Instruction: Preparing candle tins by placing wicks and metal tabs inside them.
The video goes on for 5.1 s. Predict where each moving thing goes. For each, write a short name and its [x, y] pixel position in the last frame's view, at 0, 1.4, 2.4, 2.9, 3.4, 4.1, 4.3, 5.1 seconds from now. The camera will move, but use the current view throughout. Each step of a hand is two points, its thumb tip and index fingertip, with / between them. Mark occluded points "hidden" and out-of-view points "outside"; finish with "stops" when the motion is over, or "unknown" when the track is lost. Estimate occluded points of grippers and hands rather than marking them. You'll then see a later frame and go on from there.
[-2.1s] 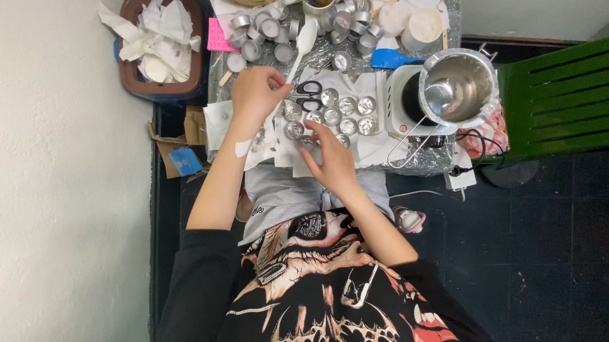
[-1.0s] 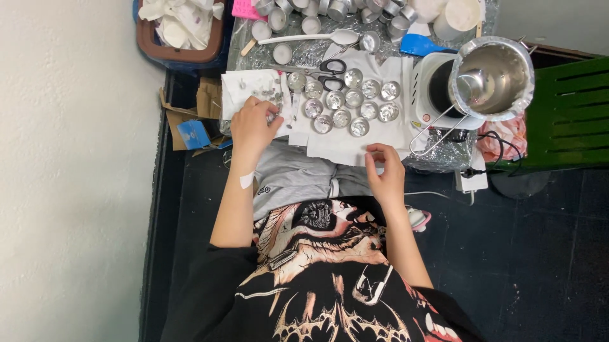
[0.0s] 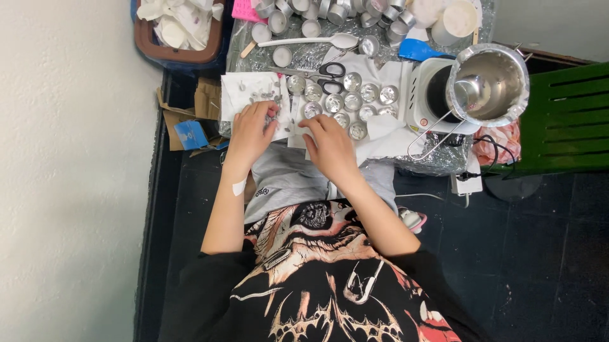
wick with metal tab: hidden hidden hidden hidden [284, 123] [308, 114] [317, 122] [352, 145]
left hand: [276, 124]/[274, 109] [276, 127]/[280, 114] [282, 129]/[282, 119] [282, 129]/[282, 119] [281, 129]/[282, 119] [301, 124]/[300, 110] [315, 129]/[314, 113] [345, 152]/[340, 134]
right hand: [305, 135]/[303, 123] [293, 125]/[297, 119] [292, 132]/[293, 128] [292, 128]/[292, 120] [287, 126]/[292, 124] [319, 115]/[319, 108] [326, 121]/[327, 112] [356, 148]/[358, 142]

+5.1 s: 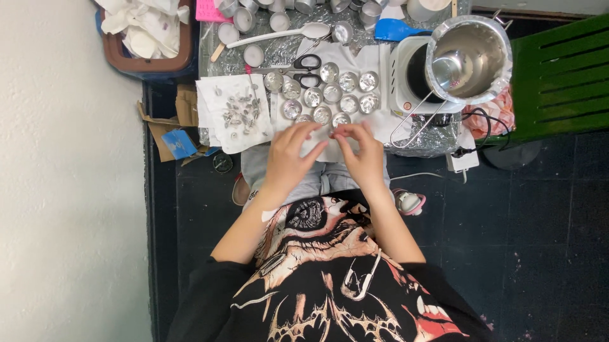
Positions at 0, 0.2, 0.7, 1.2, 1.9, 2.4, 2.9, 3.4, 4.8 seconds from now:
wick with metal tab: [332, 135] [355, 141] [355, 115] [354, 91] [352, 94] [353, 92] [353, 93] hidden hidden
left hand: [324, 144]/[316, 126] [342, 161]/[343, 149] [350, 177]/[357, 163] [352, 178]/[357, 164] [352, 178]/[357, 164] [352, 178]/[357, 164] [352, 177]/[356, 164] [347, 182]/[349, 172] [259, 132]/[258, 124]
right hand: [337, 137]/[338, 130] [360, 144]/[362, 138] [358, 119]/[359, 112] [358, 101]/[358, 89] [355, 105]/[354, 93] [356, 103]/[356, 91] [355, 103]/[356, 91] [348, 121]/[354, 111] [265, 132]/[266, 128]

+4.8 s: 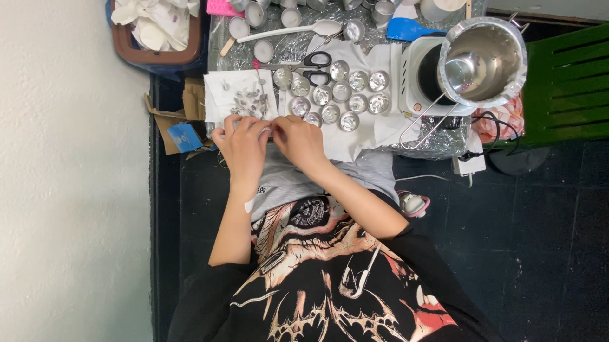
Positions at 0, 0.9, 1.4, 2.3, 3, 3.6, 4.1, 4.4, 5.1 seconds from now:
wick with metal tab: [269, 128] [268, 125] [287, 126] [330, 133] [344, 92] stops
left hand: [268, 131]/[268, 123] [263, 131]/[264, 122] [273, 133]/[274, 125] [326, 132]/[328, 125] [344, 94]/[345, 90] [346, 98]/[348, 94] [347, 96]/[349, 95] [349, 95]/[350, 92] [345, 97]/[349, 87]
right hand: [275, 132]/[275, 128] [277, 131]/[276, 128] [292, 133]/[294, 126] [332, 142]/[338, 138] [352, 151]/[354, 148] [350, 152]/[351, 148] [348, 154]/[349, 150] stops

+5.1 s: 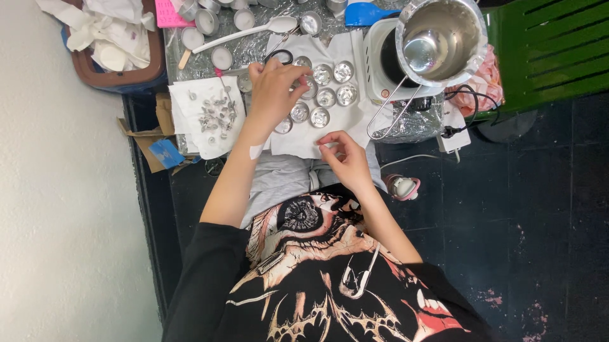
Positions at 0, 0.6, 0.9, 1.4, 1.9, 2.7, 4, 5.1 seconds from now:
wick with metal tab: hidden hidden hidden hidden [232, 125] [230, 128] [274, 95] [281, 85]
left hand: [309, 89]/[310, 78] [223, 132]/[221, 125] [226, 139]/[220, 127] [228, 135]/[223, 127] [229, 135]/[224, 126] [228, 135]/[223, 126] [274, 102]/[272, 98] [271, 91]/[279, 84]
right hand: [323, 149]/[324, 143] [266, 143]/[264, 135] [230, 127]/[226, 118] [233, 124]/[236, 121] [241, 129]/[247, 126] [238, 139]/[241, 133] [301, 142]/[308, 128] [299, 152]/[304, 141]

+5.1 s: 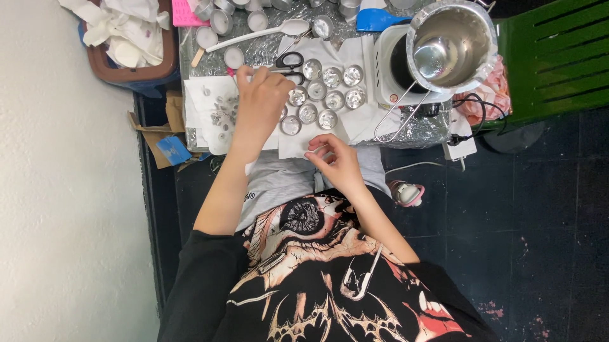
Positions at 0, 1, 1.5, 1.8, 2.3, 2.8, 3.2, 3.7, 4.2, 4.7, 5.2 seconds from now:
wick with metal tab: hidden hidden [232, 115] [266, 116] [281, 129] [290, 120] [289, 119] [309, 107] [309, 110] stops
left hand: [284, 94]/[292, 88] [228, 137]/[226, 130] [228, 136]/[227, 129] [231, 139]/[224, 128] [279, 132]/[275, 131] [287, 123]/[286, 121] [287, 121]/[284, 120] [308, 110]/[305, 108] [308, 113]/[306, 112] [257, 112]/[254, 106] [227, 139]/[225, 128]
right hand: [308, 155]/[313, 144] [239, 127]/[237, 124] [235, 118]/[238, 114] [270, 121]/[276, 121] [304, 131]/[307, 126] [328, 149]/[333, 139] [328, 149]/[331, 142] [327, 150]/[330, 143] [329, 151]/[331, 143] [318, 148]/[319, 141] [240, 133]/[237, 124]

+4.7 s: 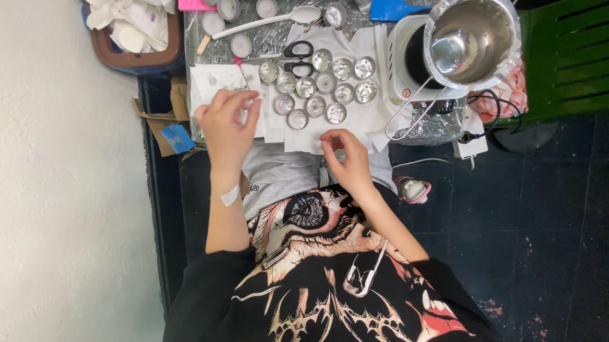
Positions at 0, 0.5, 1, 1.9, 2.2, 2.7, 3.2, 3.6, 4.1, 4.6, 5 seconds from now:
wick with metal tab: hidden hidden hidden [231, 117] [262, 115] [297, 124] [345, 120] [345, 115] [340, 118] stops
left hand: [264, 106]/[261, 100] [231, 132]/[229, 121] [231, 129]/[230, 119] [232, 124]/[231, 122] [235, 123]/[233, 120] [290, 131]/[287, 124] [299, 138]/[298, 133] [299, 142]/[297, 137] stops
right hand: [324, 144]/[326, 137] [245, 126]/[242, 117] [238, 125]/[241, 115] [238, 121]/[242, 117] [266, 119]/[269, 114] [305, 127]/[308, 117] [351, 124]/[352, 119] [351, 118]/[355, 110] [343, 119]/[347, 109] [341, 122]/[345, 113] [340, 123]/[346, 117]

